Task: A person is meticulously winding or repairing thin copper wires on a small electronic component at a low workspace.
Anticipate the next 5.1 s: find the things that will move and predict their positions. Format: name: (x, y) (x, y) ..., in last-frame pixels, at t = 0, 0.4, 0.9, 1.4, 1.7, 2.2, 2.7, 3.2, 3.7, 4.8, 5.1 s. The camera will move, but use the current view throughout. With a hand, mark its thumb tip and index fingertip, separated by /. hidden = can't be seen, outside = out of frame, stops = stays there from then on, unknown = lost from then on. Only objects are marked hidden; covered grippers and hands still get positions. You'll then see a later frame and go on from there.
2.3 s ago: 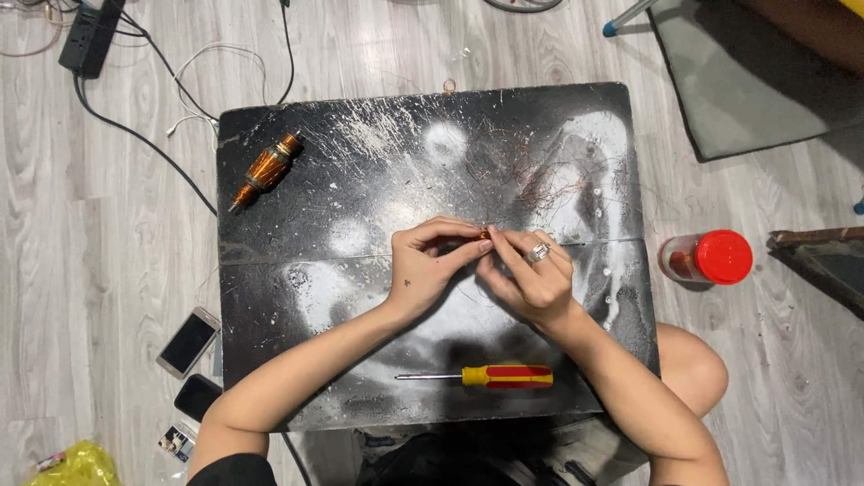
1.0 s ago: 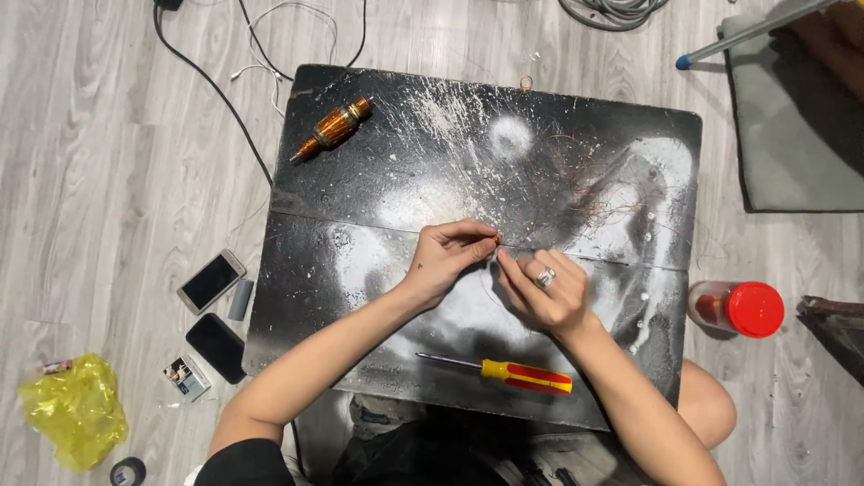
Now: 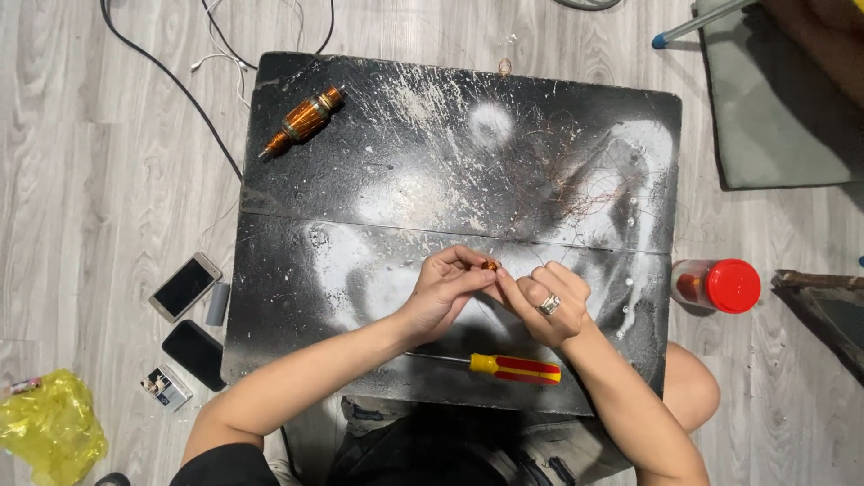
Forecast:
small copper wire coil: (490, 266) (488, 260) (485, 254) (490, 273) (488, 267) (484, 258) (478, 251) (473, 245) (483, 246) stops
left hand: (493, 275)/(484, 265) (484, 291)/(496, 257) (479, 260)/(477, 238) (496, 284)/(496, 253) (490, 285)/(499, 246) (484, 270)/(479, 244) (493, 297)/(503, 243) (478, 254)/(473, 233) (481, 251)/(476, 237) (480, 255)/(475, 242) (493, 283)/(487, 241)
right hand: (497, 279)/(499, 277) (482, 284)/(483, 281) (490, 271)/(491, 269) (491, 282)/(497, 280) (490, 276)/(487, 272) (495, 272)/(495, 267) (490, 284)/(489, 281) (502, 267)/(494, 264) (488, 265)/(491, 257) (483, 258)/(489, 253) (492, 266)/(491, 272)

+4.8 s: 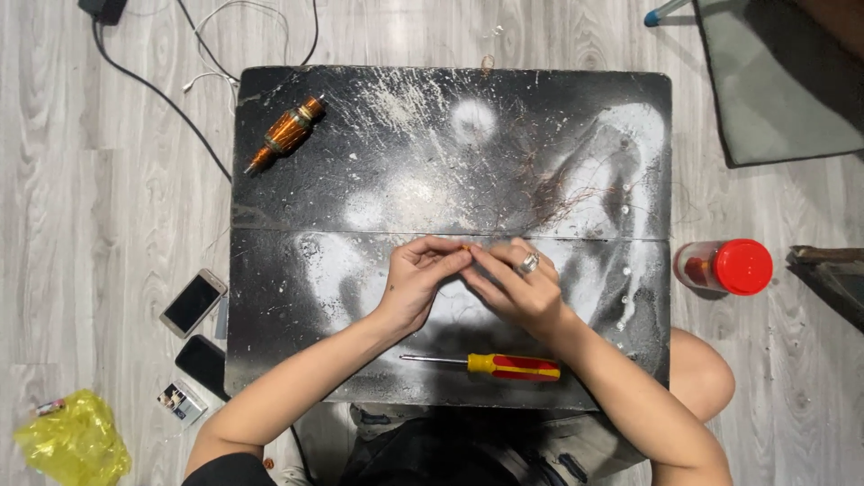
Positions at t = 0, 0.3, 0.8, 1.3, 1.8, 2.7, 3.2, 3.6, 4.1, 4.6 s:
tangle of thin copper wire: (567, 200) (567, 200) (556, 215) (549, 218) (546, 216) (535, 218) stops
left hand: (468, 255)/(463, 242) (479, 283)/(471, 241) (470, 266)/(464, 233) (476, 267)/(470, 237) (472, 264)/(468, 243) (480, 274)/(471, 256) (480, 277)/(479, 248) (470, 255)/(471, 237) (481, 273)/(473, 255) (477, 286)/(484, 244)
right hand: (464, 260)/(469, 254) (472, 267)/(473, 273) (487, 273)/(480, 265) (485, 264)/(478, 254) (484, 259)/(482, 257) (468, 271)/(468, 267) (470, 275)/(460, 269) (470, 266)/(468, 263) (473, 267)/(475, 265) (475, 275)/(470, 270)

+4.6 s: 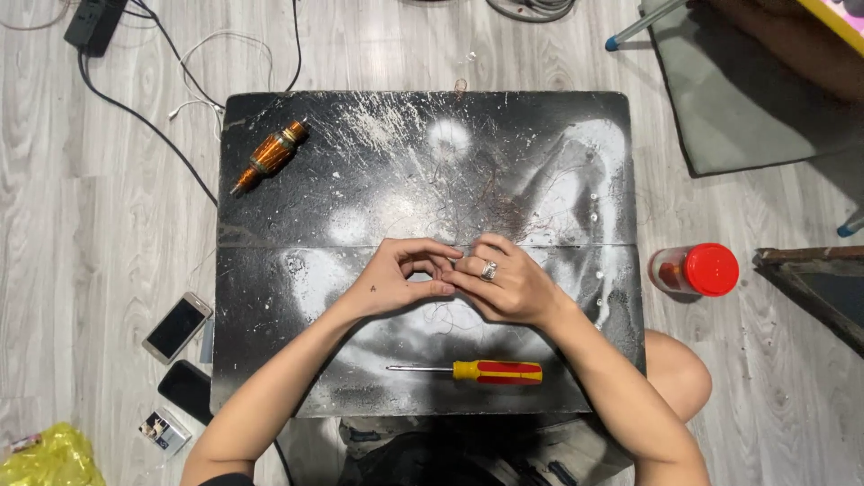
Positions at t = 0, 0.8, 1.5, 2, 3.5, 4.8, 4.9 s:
tangle of thin copper wire: (505, 224) (499, 229) (480, 227) (465, 245) (458, 235) stops
left hand: (457, 293)/(462, 253) (452, 269)/(445, 254) (460, 275)/(460, 248) (450, 259)/(447, 246) (449, 264)/(446, 260) (447, 254)/(450, 257) (446, 253)/(450, 256)
right hand: (453, 281)/(449, 277) (448, 272)/(448, 268) (458, 271)/(449, 262) (469, 249)/(471, 232) (455, 256)/(465, 272) (451, 258)/(450, 252) (450, 261)/(451, 253)

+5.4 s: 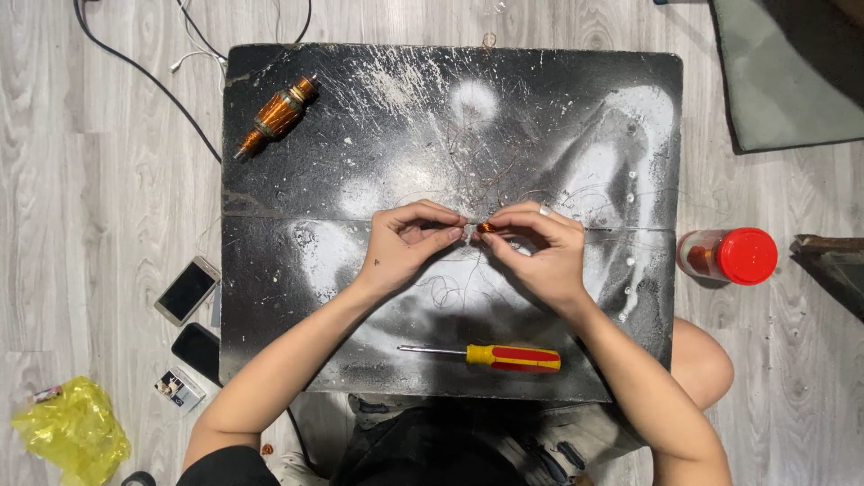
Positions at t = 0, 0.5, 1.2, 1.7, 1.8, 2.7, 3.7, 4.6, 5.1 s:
left hand: (462, 235)/(458, 218) (458, 236)/(460, 229) (464, 238)/(472, 249) (466, 241)/(454, 261) (471, 245)/(459, 259) (466, 248)/(469, 241) stops
right hand: (483, 233)/(491, 224) (495, 228)/(503, 213) (495, 227)/(503, 212) (490, 227)/(500, 212) (492, 226)/(502, 213) (497, 225)/(502, 210) (494, 227)/(500, 213) (491, 225)/(496, 212) (476, 234)/(476, 224)

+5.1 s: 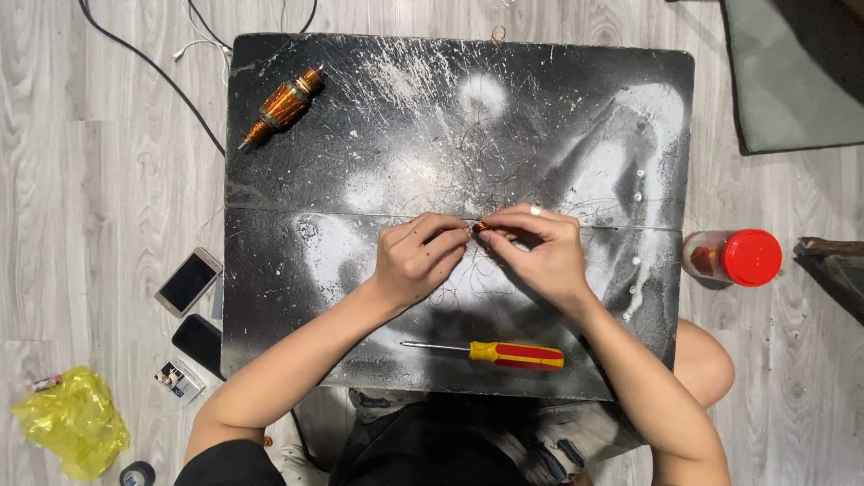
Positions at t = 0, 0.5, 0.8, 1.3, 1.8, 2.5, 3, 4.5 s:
small copper wire coil: (479, 227) (484, 231) (480, 236) (473, 243) (472, 244) (473, 237) (517, 218) (492, 224)
tangle of thin copper wire: (475, 243) (480, 245) (482, 235) (480, 226) (482, 221) (483, 221) (493, 241) (481, 233)
left hand: (468, 237)/(469, 240) (470, 246)/(481, 232) (474, 249)/(484, 242) (470, 240)/(470, 240) (473, 240)/(471, 238) (481, 243)/(474, 238) (486, 251)/(485, 247) (471, 232)/(473, 232)
right hand: (481, 232)/(482, 222) (482, 242)/(478, 227) (483, 249)/(474, 239) (474, 253)/(475, 220) (471, 248)/(473, 238) (478, 240)/(470, 235) (518, 218)/(509, 211) (506, 224)/(496, 220)

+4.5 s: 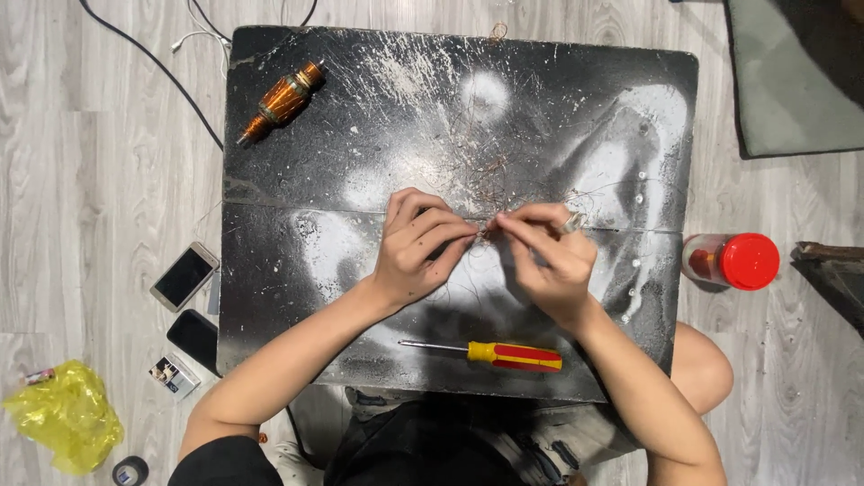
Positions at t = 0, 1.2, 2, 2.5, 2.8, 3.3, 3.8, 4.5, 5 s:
small copper wire coil: (494, 223) (564, 193) (527, 204) (546, 204) (544, 207) (536, 208) (529, 208) (547, 195) (526, 205)
left hand: (474, 231)/(475, 231) (473, 235)/(474, 229) (465, 231)/(467, 231) (457, 227)/(469, 226) (458, 226)/(470, 224) (471, 241)/(476, 250) (476, 242)/(478, 244) (468, 239)/(478, 233) (473, 241)/(482, 240)
right hand: (508, 223)/(499, 219) (576, 194)/(570, 173) (542, 209)/(532, 199) (557, 205)/(548, 194) (556, 207)/(549, 198) (558, 204)/(553, 190) (533, 210)/(525, 198) (559, 198)/(548, 186) (536, 204)/(523, 191)

